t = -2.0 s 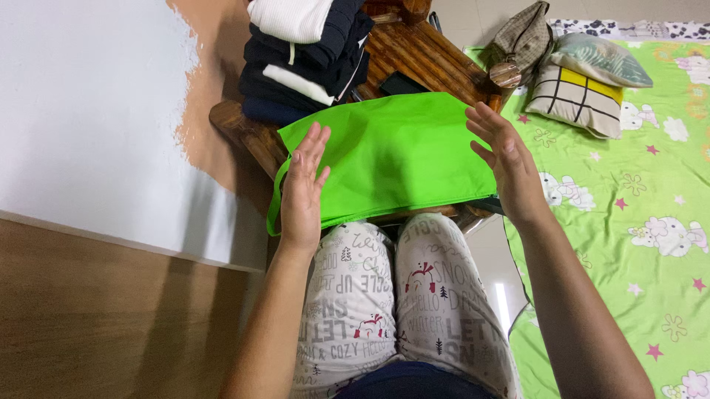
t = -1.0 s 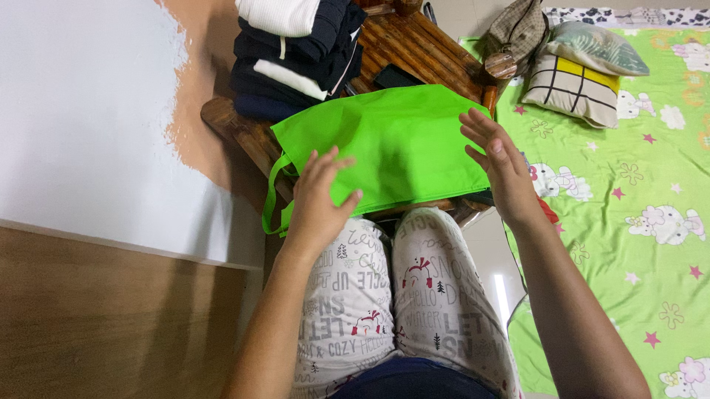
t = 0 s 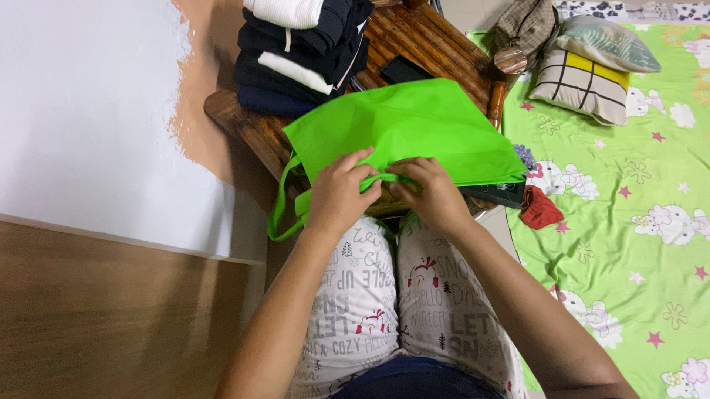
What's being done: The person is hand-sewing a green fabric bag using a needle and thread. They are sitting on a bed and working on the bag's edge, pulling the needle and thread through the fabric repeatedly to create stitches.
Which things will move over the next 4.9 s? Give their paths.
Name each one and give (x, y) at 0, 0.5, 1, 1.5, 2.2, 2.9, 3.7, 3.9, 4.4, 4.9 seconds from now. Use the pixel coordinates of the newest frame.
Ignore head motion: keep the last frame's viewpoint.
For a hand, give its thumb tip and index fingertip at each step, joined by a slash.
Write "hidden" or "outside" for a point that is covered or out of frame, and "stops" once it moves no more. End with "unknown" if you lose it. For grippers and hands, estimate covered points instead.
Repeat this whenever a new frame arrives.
green fabric bag: (399, 135) (403, 139) (396, 149) (395, 161) (389, 163) (393, 160) (401, 157) (401, 160) (404, 161) (407, 156)
left hand: (378, 184)/(370, 176) (369, 163)/(364, 155) (365, 171)/(362, 158) (376, 170)/(367, 148) (355, 167)/(351, 127) (376, 146)/(383, 132) (359, 151)/(363, 140) (373, 151)/(377, 132) (388, 152)/(383, 148) (395, 146)/(380, 141)
right hand: (392, 188)/(390, 169) (409, 159)/(409, 149) (409, 156)/(410, 148) (400, 168)/(406, 154) (387, 180)/(394, 166) (392, 177)/(401, 147) (423, 152)/(435, 146) (423, 155)/(432, 159) (420, 161)/(426, 156) (419, 164)/(426, 144)

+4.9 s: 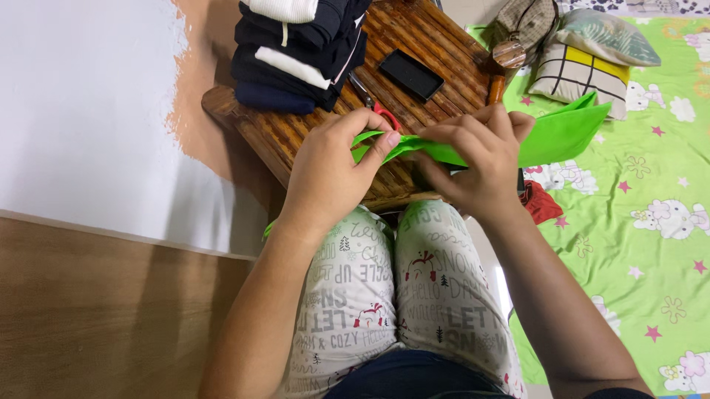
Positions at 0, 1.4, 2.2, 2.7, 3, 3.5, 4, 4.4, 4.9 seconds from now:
green fabric bag: (410, 146) (405, 161) (402, 165) (405, 159) (406, 158) (406, 161) (410, 156) (420, 151) (432, 145)
left hand: (398, 137)/(383, 133) (378, 144)/(374, 120) (374, 146)/(370, 143) (378, 147)/(379, 137) (375, 143)/(369, 129) (370, 138)/(354, 144) (368, 138)/(362, 134) (356, 145)/(356, 131) (336, 132)/(350, 124)
right hand: (422, 156)/(429, 136) (411, 146)/(411, 127) (407, 151)/(405, 134) (413, 137)/(413, 120) (411, 137)/(411, 121) (412, 143)/(412, 126) (420, 136)/(420, 125) (435, 125)/(439, 116) (443, 123)/(446, 116)

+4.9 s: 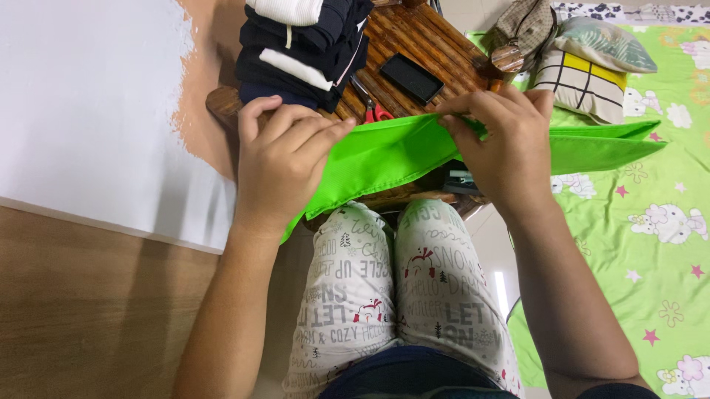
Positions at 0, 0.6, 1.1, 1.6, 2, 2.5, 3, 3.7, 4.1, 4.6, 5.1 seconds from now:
green fabric bag: (433, 144) (453, 138) (459, 141) (426, 159) (421, 157) (411, 160) (415, 155) (411, 167) (413, 174) (405, 167) (414, 107)
left hand: (337, 130)/(351, 122) (322, 140)/(331, 129) (316, 157)/(318, 152) (402, 134)/(400, 128) (401, 142)/(392, 138) (393, 141)/(389, 143) (393, 134)/(385, 133) (400, 143)/(396, 142) (401, 145)/(397, 138) (386, 144)/(378, 143) (358, 115)/(353, 119)
right hand: (444, 122)/(448, 115) (481, 117)/(479, 109) (478, 120)/(478, 110) (427, 135)/(431, 111) (426, 145)/(426, 125) (426, 158)/(435, 127) (433, 177)/(441, 185) (424, 153)/(430, 133) (420, 147)/(427, 139) (402, 139)/(408, 130) (486, 147)/(489, 136)

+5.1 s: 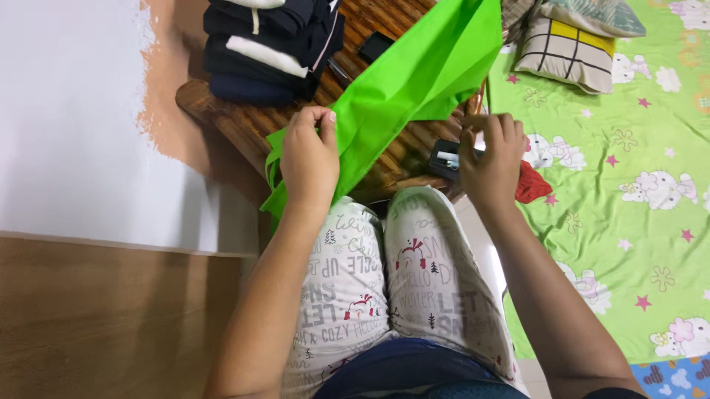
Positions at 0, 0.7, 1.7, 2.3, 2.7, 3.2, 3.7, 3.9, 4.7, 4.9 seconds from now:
green fabric bag: (388, 100) (388, 123) (390, 127) (395, 132) (412, 148) (407, 146) (410, 148) (409, 149) (413, 153) (411, 155)
sewing needle with thread: hidden hidden (524, 135) (483, 127) (440, 115) (409, 121) (400, 133) (400, 134) (403, 142) (406, 142)
left hand: (331, 111)/(326, 116) (355, 125)/(350, 128) (361, 132)/(356, 135) (372, 132)/(364, 132) (400, 139)/(399, 118) (405, 139)/(397, 115) (405, 143)/(397, 127) (404, 142)/(398, 132) (397, 141)/(391, 138) (401, 143)/(395, 138)
right hand: (466, 136)/(468, 124) (503, 164)/(509, 159) (508, 151)/(513, 154) (495, 124)/(488, 123) (459, 117)/(448, 117) (427, 120)/(417, 126) (416, 134)/(414, 144) (415, 135)/(411, 145) (466, 150)/(470, 131) (422, 155)/(421, 135)

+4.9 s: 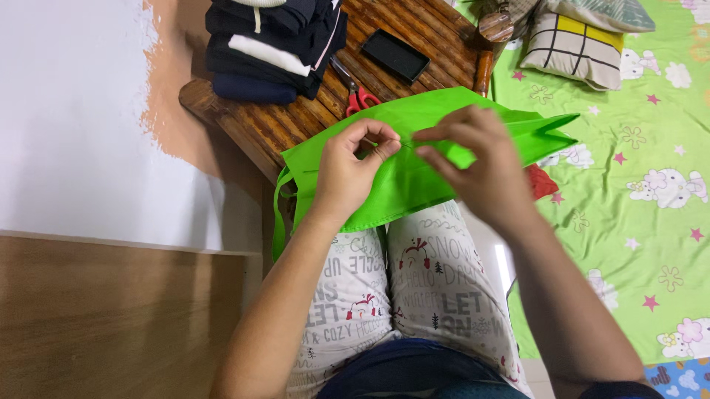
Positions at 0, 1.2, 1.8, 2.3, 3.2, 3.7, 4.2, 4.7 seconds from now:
green fabric bag: (410, 157) (408, 174) (407, 165) (405, 172) (402, 166) (406, 155) (402, 139) (408, 156)
sewing needle with thread: (405, 144) (408, 136) (434, 131) (410, 145) (406, 144) (414, 151) (418, 159) (418, 160)
left hand: (400, 145)/(394, 140) (389, 150)/(381, 149) (380, 146)/(373, 143) (386, 148)/(380, 146) (396, 153)/(388, 148) (409, 152)/(402, 146) (403, 166)/(408, 152) (396, 146)/(387, 137)
right hand: (421, 157)/(420, 138) (421, 145)/(426, 138) (446, 135)/(447, 128) (426, 155)/(425, 149) (416, 155)/(420, 147) (421, 155)/(423, 152) (425, 161)/(429, 157) (428, 170)/(430, 170)

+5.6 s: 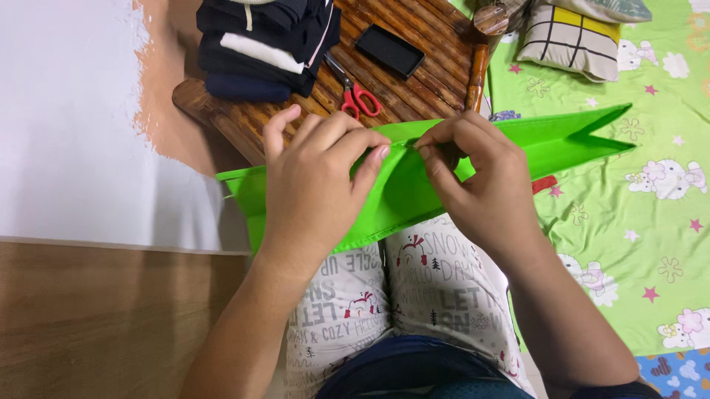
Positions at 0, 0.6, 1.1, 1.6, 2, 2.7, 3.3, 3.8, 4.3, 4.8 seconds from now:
green fabric bag: (405, 180) (405, 174) (401, 174) (402, 176) (401, 178) (403, 175) (407, 150) (401, 140) (401, 142) (400, 146)
sewing needle with thread: (414, 146) (428, 143) (407, 148) (404, 145) (415, 148) (414, 148) (411, 145) (425, 153) (428, 154) (424, 150)
left hand: (387, 149)/(380, 145) (380, 148)/(369, 142) (383, 148)/(374, 144) (384, 149)/(375, 142) (385, 148)/(376, 146) (392, 145)/(381, 146) (399, 144)/(391, 143) (418, 157)/(410, 147) (417, 163)/(418, 147) (412, 160)/(410, 144)
right hand: (430, 157)/(430, 146) (439, 144)/(440, 136) (422, 158)/(421, 147) (420, 157)/(421, 145) (423, 158)/(426, 150) (421, 156)/(425, 148) (419, 149)/(419, 150) (432, 161)/(433, 157) (434, 160)/(435, 154) (428, 154)/(428, 151)

